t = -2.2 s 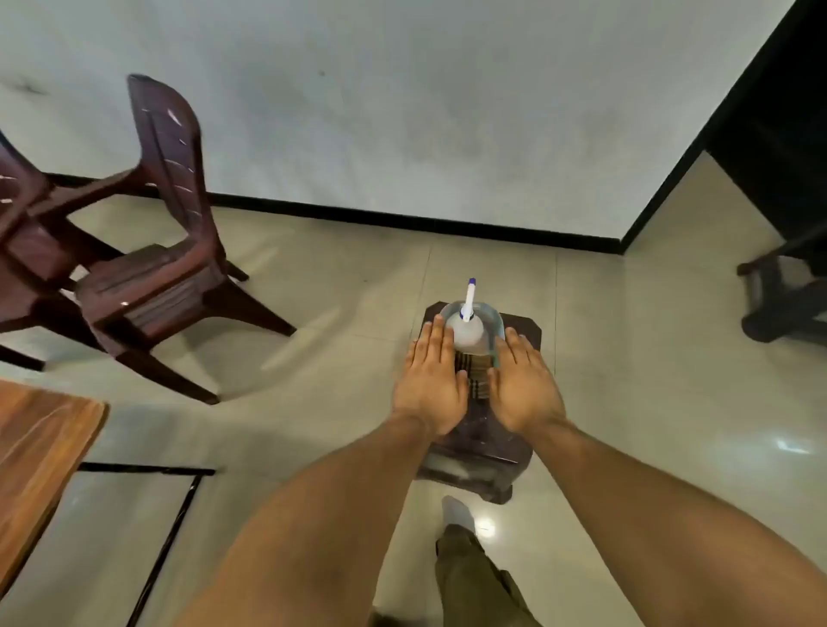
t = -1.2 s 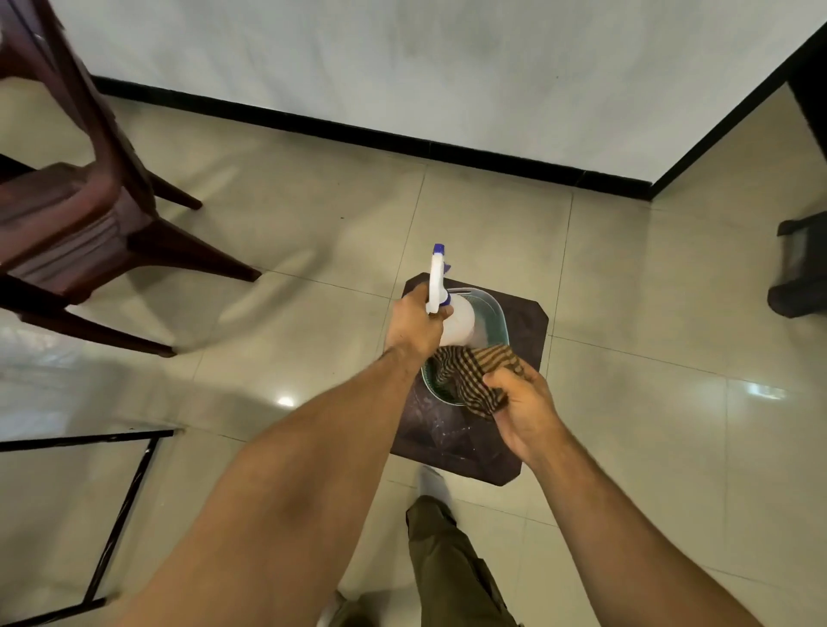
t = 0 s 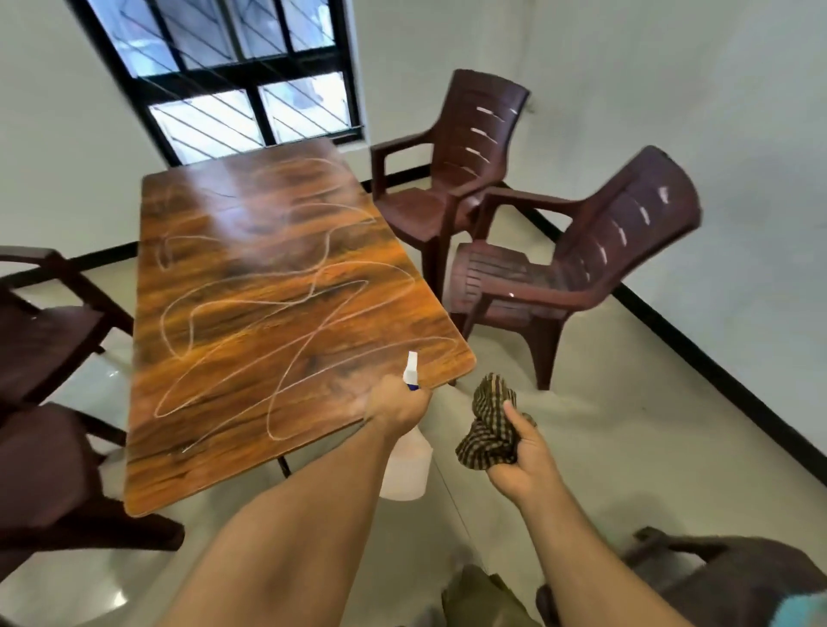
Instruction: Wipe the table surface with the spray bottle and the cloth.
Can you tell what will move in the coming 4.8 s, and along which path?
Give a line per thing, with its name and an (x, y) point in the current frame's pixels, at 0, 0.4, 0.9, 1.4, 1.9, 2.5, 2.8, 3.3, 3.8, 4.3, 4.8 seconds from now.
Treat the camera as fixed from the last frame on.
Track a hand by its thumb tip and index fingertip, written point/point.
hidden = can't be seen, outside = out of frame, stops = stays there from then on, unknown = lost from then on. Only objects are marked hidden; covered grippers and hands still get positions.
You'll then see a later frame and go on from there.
white spray bottle: (408, 450) (394, 388) (387, 346) (381, 327) (365, 326) (371, 370) (368, 409) (355, 416) (316, 409) (328, 375) (349, 300)
brown checkered cloth: (490, 424) (480, 343) (439, 272) (409, 303) (395, 308) (413, 334) (441, 337) (402, 362) (364, 380) (414, 307) (404, 260)
left hand: (424, 384)/(415, 401) (408, 350)/(405, 352) (400, 310)/(396, 315) (389, 298)/(389, 305) (371, 300)/(368, 296) (388, 337)/(384, 341) (392, 368)/(388, 371) (377, 376)/(376, 381) (340, 374)/(333, 376) (353, 340)/(350, 344) (362, 274)/(359, 276)
right hand: (500, 404)/(486, 402) (476, 336)/(471, 332) (431, 269)/(439, 265) (417, 320)/(396, 305) (397, 311)/(384, 291) (413, 336)/(406, 325) (434, 353)/(427, 335) (392, 393)/(385, 375) (364, 409)/(351, 391) (389, 322)/(395, 305) (391, 271)/(402, 250)

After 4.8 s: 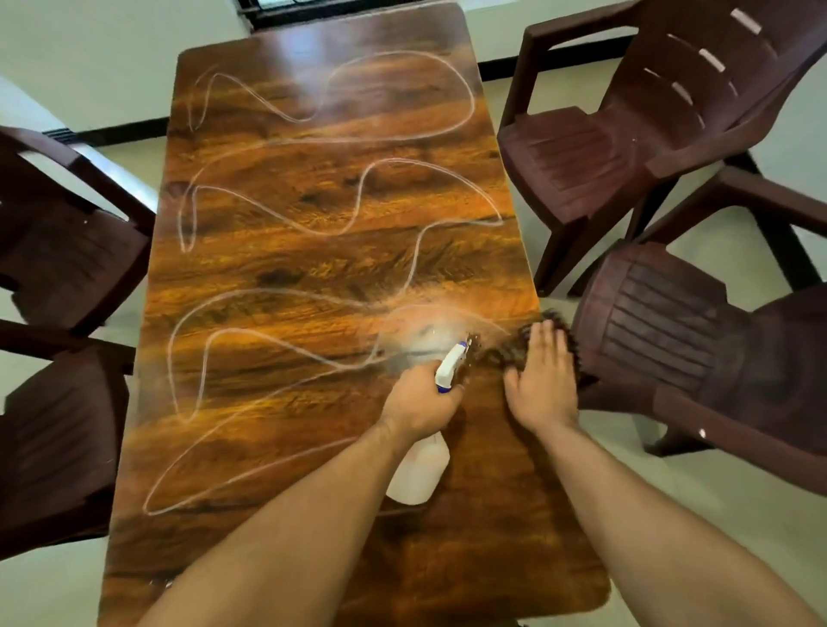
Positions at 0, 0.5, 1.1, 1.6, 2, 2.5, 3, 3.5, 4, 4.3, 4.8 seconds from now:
white spray bottle: (424, 452) (416, 374) (398, 362) (381, 380) (369, 425) (344, 511) outside outside outside outside outside
brown checkered cloth: (536, 341) (460, 261) (426, 236) (447, 242) (482, 289) (414, 405) (449, 482) (426, 549) (386, 508) (352, 574) (362, 509)
left hand: (458, 387)/(452, 390) (438, 310)/(436, 312) (420, 302)/(416, 304) (400, 318)/(399, 319) (397, 361)/(394, 364) (376, 448)/(373, 452) (339, 555)/(336, 553) (311, 618)/outside outside outside (270, 616)/(269, 617)
right hand: (508, 362)/(537, 322) (451, 283)/(451, 247) (428, 249)/(421, 225) (431, 264)/(432, 237) (446, 310)/(453, 295) (438, 430)/(402, 395) (454, 519)/(465, 453) (440, 585)/(438, 527) (361, 536)/(388, 492) (373, 600)/(369, 546) (366, 552)/(365, 503)

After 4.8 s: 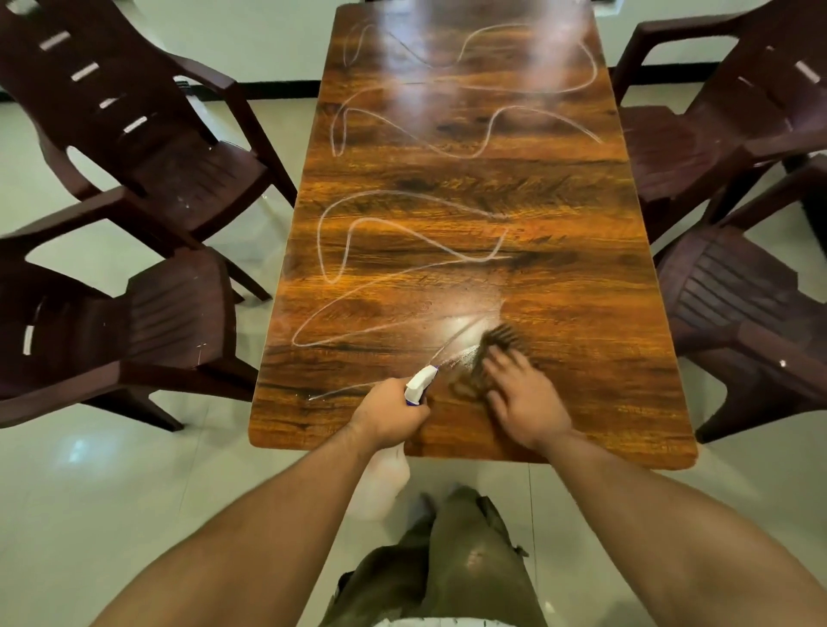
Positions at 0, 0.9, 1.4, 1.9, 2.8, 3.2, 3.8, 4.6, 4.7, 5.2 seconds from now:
white spray bottle: (386, 465) (456, 314) (470, 268) (454, 271) (323, 447) (288, 501) (253, 504) (155, 440) (146, 433) (159, 397)
brown checkered cloth: (488, 359) (494, 274) (509, 230) (478, 225) (472, 347) (387, 387) (321, 406) (246, 417) (289, 405) (344, 375)
left hand: (420, 412)/(417, 415) (476, 271)/(478, 272) (492, 226)/(489, 230) (471, 234)/(472, 235) (369, 405)/(365, 406) (332, 450)/(336, 447) (302, 436)/(304, 427) (209, 396)/(203, 401) (195, 391)/(191, 395) (215, 376)/(205, 376)
right hand: (491, 391)/(488, 358) (513, 283)/(496, 266) (529, 245)/(508, 227) (470, 266)/(456, 250) (453, 371)/(463, 346) (358, 424)/(361, 394) (313, 458)/(299, 428) (235, 457)/(240, 423) (287, 425)/(306, 395) (321, 384)/(353, 364)

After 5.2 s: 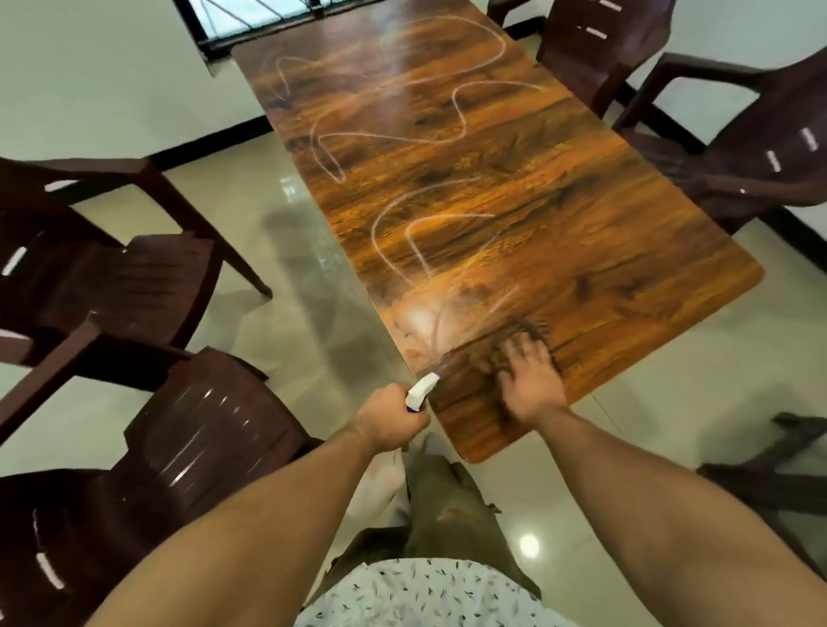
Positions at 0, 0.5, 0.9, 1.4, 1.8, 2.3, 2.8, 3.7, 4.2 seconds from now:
white spray bottle: (385, 469) (397, 372) (384, 319) (350, 282) (358, 258) (380, 208) (399, 176) (350, 170) (310, 189)
brown checkered cloth: (514, 350) (499, 313) (440, 314) (421, 304) (455, 292) (530, 274) (477, 200) (445, 217) (383, 225)
left hand: (421, 416)/(416, 420) (447, 341)/(437, 342) (427, 290)/(418, 293) (402, 281)/(400, 281) (406, 256)/(407, 256) (430, 216)/(428, 210) (448, 175)/(446, 170) (392, 185)/(394, 186) (352, 204)/(362, 210)
right hand: (503, 369)/(510, 339) (509, 323)/(513, 305) (417, 349)/(418, 326) (383, 315)/(406, 304) (419, 280)/(453, 288) (509, 260)/(542, 277) (454, 209)/(477, 198) (409, 213)/(439, 214) (350, 226)/(379, 219)

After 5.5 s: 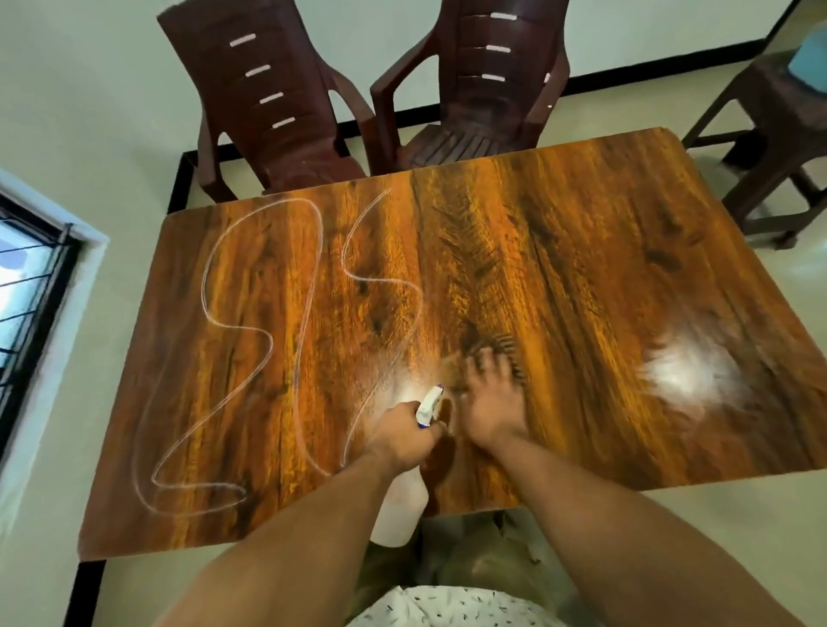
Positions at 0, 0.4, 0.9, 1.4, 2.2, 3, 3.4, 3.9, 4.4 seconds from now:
white spray bottle: (404, 490) (369, 495) (369, 533) (373, 591) outside (341, 531) (337, 462) (350, 380) (360, 320)
brown checkered cloth: (483, 362) (473, 376) (468, 454) (510, 451) (391, 477) (435, 399) (404, 388) (400, 293) (418, 233)
left hand: (440, 423)/(432, 421) (415, 437)/(409, 435) (427, 482)/(423, 471) (417, 532)/(415, 522) (372, 544)/(372, 537) (367, 460)/(366, 452) (367, 399)/(367, 398) (373, 328)/(370, 333) (379, 273)/(377, 278)
right hand: (462, 396)/(466, 359) (449, 418)/(457, 382) (449, 505)/(448, 461) (501, 478)/(509, 439) (403, 533)/(378, 499) (413, 437)/(410, 404) (392, 412)/(386, 377) (395, 326)/(385, 303) (392, 264)/(390, 249)

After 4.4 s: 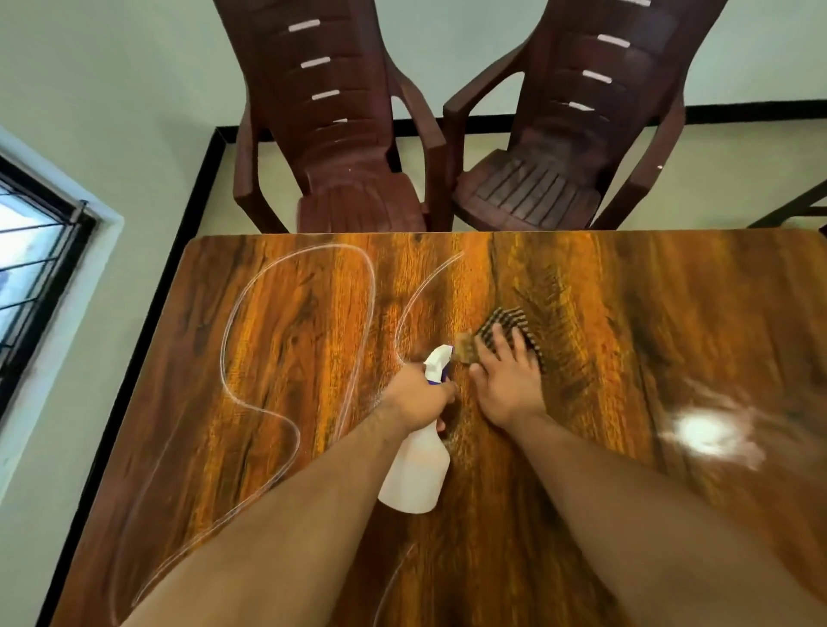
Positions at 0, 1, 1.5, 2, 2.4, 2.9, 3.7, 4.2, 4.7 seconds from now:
white spray bottle: (419, 454) (431, 360) (436, 364) (422, 364) (390, 361) (380, 413) (322, 605) outside outside
brown checkered cloth: (500, 336) (457, 271) (519, 260) (469, 250) (454, 239) (441, 286) (405, 443) (399, 572) outside
left hand: (448, 390)/(444, 396) (453, 307)/(451, 308) (460, 307)/(449, 310) (441, 307)/(433, 312) (398, 298)/(393, 304) (399, 344)/(394, 349) (365, 521)/(355, 534) outside outside
right hand: (463, 373)/(460, 346) (462, 278)/(454, 261) (518, 269)/(512, 249) (475, 258)/(474, 236) (429, 254)/(431, 225) (432, 304)/(435, 277) (388, 481)/(386, 438) (413, 595)/(415, 542) outside

